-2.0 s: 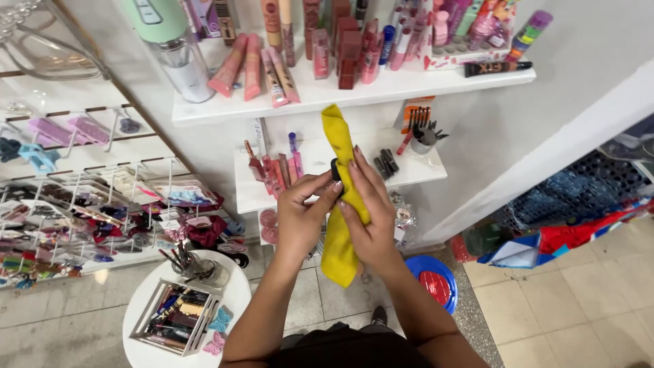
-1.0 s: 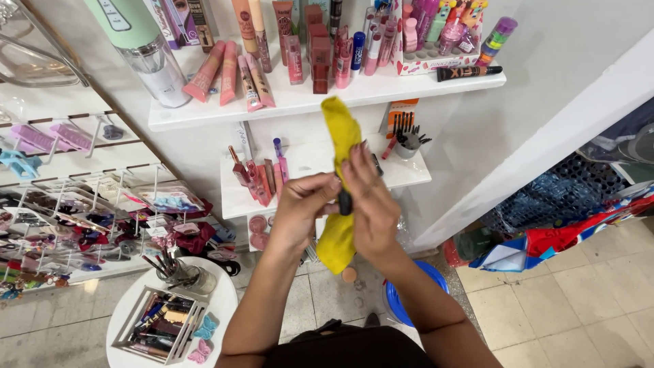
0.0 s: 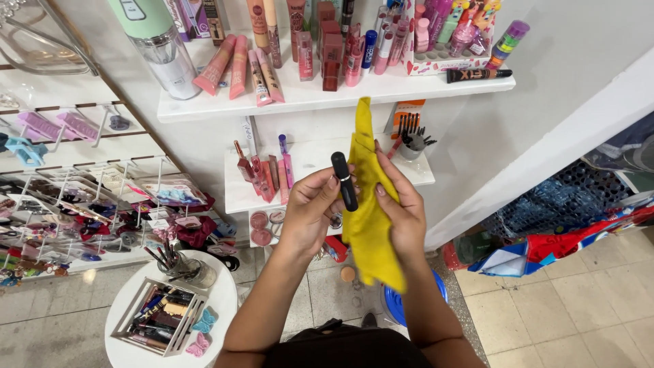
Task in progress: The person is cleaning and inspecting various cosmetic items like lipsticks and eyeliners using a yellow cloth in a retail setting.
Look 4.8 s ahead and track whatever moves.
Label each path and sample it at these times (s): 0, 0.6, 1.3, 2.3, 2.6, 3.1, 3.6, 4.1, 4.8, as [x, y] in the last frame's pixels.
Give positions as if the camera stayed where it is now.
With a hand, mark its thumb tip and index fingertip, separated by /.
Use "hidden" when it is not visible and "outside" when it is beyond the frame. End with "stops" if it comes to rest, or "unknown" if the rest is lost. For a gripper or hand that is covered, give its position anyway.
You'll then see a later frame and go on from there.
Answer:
yellow cloth: [370, 204] [360, 213] [376, 233] [389, 265] [388, 260] [384, 259] [352, 231] [360, 247] [360, 244]
black lipstick with silver band: [344, 182] [353, 185] [383, 197] [369, 196] [366, 191] [366, 187] [350, 197] [358, 200] [362, 200]
left hand: [337, 177]/[347, 167] [354, 190]/[347, 174] [234, 171]/[246, 164] [367, 209]/[363, 185] [366, 200]/[365, 167] [364, 194]/[365, 163] [288, 168]/[293, 145] [346, 186]/[349, 176] [366, 204]/[374, 191]
right hand: [379, 189]/[385, 153] [360, 202]/[365, 179] [386, 205]/[386, 191] [388, 200]/[383, 197] [384, 193]/[380, 191] [382, 196]/[377, 195] [356, 208]/[357, 192] [366, 212]/[375, 198] [365, 211]/[377, 197]

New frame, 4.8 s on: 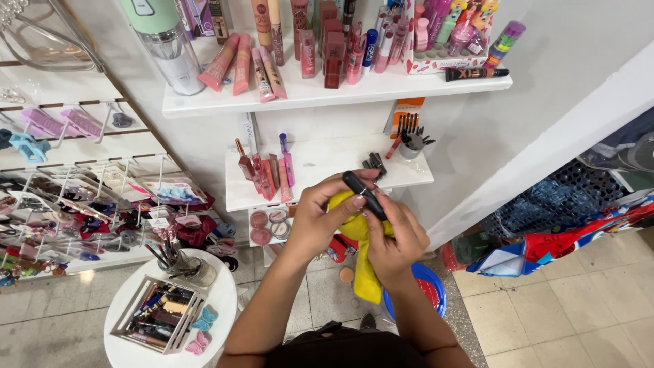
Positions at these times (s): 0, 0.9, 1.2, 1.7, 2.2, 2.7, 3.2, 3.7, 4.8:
yellow cloth: [362, 237] [368, 218] [362, 221] [367, 201] [365, 214] [344, 226] [354, 229] [383, 222] [417, 213]
black lipstick with silver band: [364, 194] [371, 196] [373, 197] [370, 184] [367, 173] [329, 167] [350, 188] [384, 205] [424, 190]
left hand: [368, 197]/[376, 185] [355, 202]/[362, 197] [350, 201]/[361, 199] [354, 179]/[365, 177] [364, 185]/[366, 164] [331, 182]/[330, 159] [339, 196]/[348, 186] [371, 222]/[373, 214] [413, 201]/[419, 193]
right hand: [367, 205]/[378, 192] [365, 217]/[366, 204] [363, 220]/[357, 215] [369, 188]/[377, 165] [394, 168]/[400, 142] [346, 204]/[350, 177] [357, 235]/[346, 213] [396, 233]/[380, 213] [436, 221]/[415, 205]

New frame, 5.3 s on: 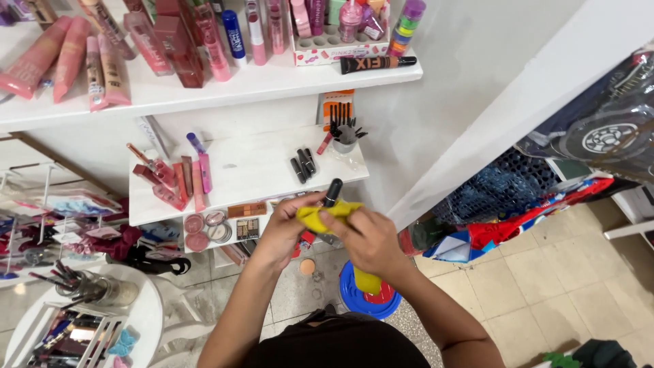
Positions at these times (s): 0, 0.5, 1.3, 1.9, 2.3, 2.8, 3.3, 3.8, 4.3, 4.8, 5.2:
yellow cloth: [329, 218] [327, 250] [242, 181] [237, 172] [244, 168] stops
black lipstick with silver band: [332, 194] [314, 192] [215, 221] [194, 219] [264, 179] [353, 162] [334, 155] [315, 139] [277, 157] [134, 237] [136, 250]
clear plastic wrapper: hidden hidden hidden hidden hidden hidden [348, 157] [339, 162] [304, 190] [231, 246] [202, 267]
left hand: [324, 212]/[327, 197] [311, 200]/[311, 181] [215, 229]/[214, 216] [193, 227]/[195, 214] [264, 186]/[263, 175] [355, 166]/[355, 160] [336, 158]/[333, 155] [318, 141]/[316, 136] [282, 164]/[278, 149] [141, 249]/[134, 224] [142, 266]/[129, 241]
right hand: [343, 230]/[323, 215] [333, 218]/[327, 191] [240, 150]/[239, 136] [226, 151]/[235, 138] [273, 170]/[265, 165] [356, 160]/[355, 155] [343, 157]/[350, 148] [341, 163]/[341, 161] [307, 200]/[311, 177] [230, 255]/[232, 230] [195, 279]/[199, 248]

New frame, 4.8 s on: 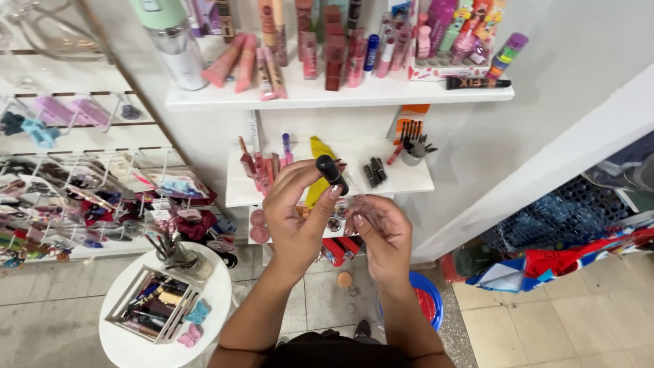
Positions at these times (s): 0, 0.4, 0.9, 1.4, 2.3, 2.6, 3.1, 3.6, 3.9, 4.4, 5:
black lipstick with silver band: [332, 175] [319, 190] [336, 199] [349, 196] [365, 206] [369, 208] [368, 212] [363, 219] [365, 218] [360, 221] [357, 204]
clear plastic wrapper: [359, 210] [338, 222] [358, 234] [348, 225] [367, 203] [369, 206] [370, 210] [366, 215] [367, 215] [368, 217] [362, 204]
left hand: [335, 184]/[334, 165] [320, 202]/[316, 182] [338, 211]/[333, 190] [353, 214]/[348, 180] [361, 234]/[361, 206] [368, 230]/[370, 214] [364, 228]/[367, 214] [360, 233]/[365, 217] [360, 235]/[363, 217] [359, 220]/[363, 220] [354, 206]/[351, 195]
right hand: [357, 217]/[361, 196] [332, 230]/[337, 206] [378, 219]/[353, 201] [362, 215]/[349, 198] [379, 198]/[391, 166] [381, 207]/[385, 188] [373, 212]/[407, 168] [394, 231]/[371, 206] [375, 213]/[375, 193] [363, 224]/[373, 194] [378, 221]/[385, 194]

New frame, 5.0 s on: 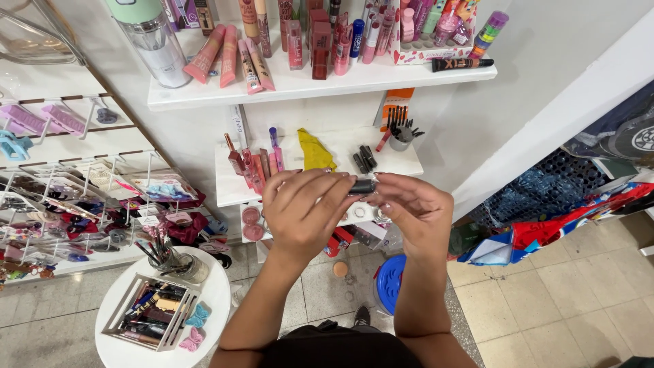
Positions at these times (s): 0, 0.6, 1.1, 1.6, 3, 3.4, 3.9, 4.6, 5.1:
black lipstick with silver band: [358, 188] [355, 192] [358, 186] [304, 183] [140, 363] [155, 358] [152, 348] [156, 358] [156, 358]
clear plastic wrapper: [363, 187] [362, 190] [364, 183] [305, 176] [137, 362] [151, 357] [150, 347] [156, 358] [156, 358]
left hand: [356, 190]/[353, 179] [356, 199]/[363, 173] [360, 188]/[365, 165] [301, 182]/[291, 171] outside [135, 361]/[130, 363] [142, 362]/[132, 360] [121, 292]/[120, 285] [259, 168]/[260, 158]
right hand: [379, 203]/[384, 177] [372, 195]/[376, 173] [368, 190]/[378, 166] [310, 184]/[315, 165] outside/[104, 358] [147, 366]/[127, 362] [147, 360]/[131, 357] [145, 275]/[132, 258] [289, 170]/[293, 152]

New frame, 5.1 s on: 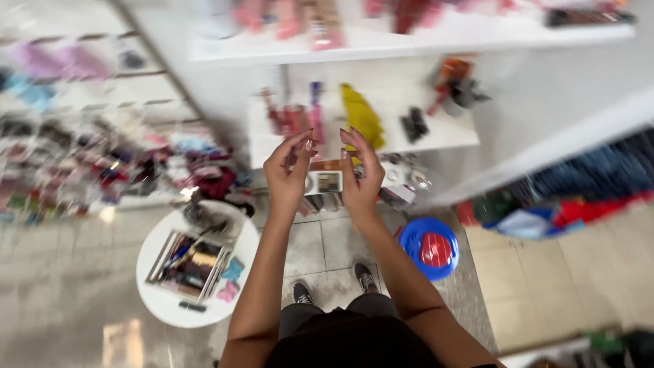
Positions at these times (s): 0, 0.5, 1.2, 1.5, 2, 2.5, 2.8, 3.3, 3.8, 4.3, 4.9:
yellow cloth: [362, 118] [362, 118] [362, 118] [362, 118] [362, 118] [362, 118] [362, 118] [362, 118] [362, 118] [362, 118] [357, 103]
black lipstick tube: [420, 121] [420, 121] [421, 123] [424, 116] [437, 108] [430, 145] [434, 167] [431, 151] [449, 153] [412, 150] [365, 130]
left hand: [309, 145]/[310, 132] [441, 140]/[447, 131] [416, 113]/[423, 98] [421, 109]/[423, 97] [429, 112]/[439, 94] [435, 168]/[436, 158] [428, 197]/[430, 178] [404, 175]/[406, 168] [415, 185]/[426, 204] [421, 166]/[421, 140] [361, 138]/[368, 130]
right hand: [345, 150]/[352, 129] [470, 152]/[480, 136] [423, 119]/[427, 108] [428, 115]/[430, 105] [456, 97]/[461, 87] [469, 115]/[452, 112] [491, 129]/[460, 138] [490, 126]/[462, 124] [489, 140]/[482, 125] [436, 136]/[437, 124] [358, 131]/[360, 106]

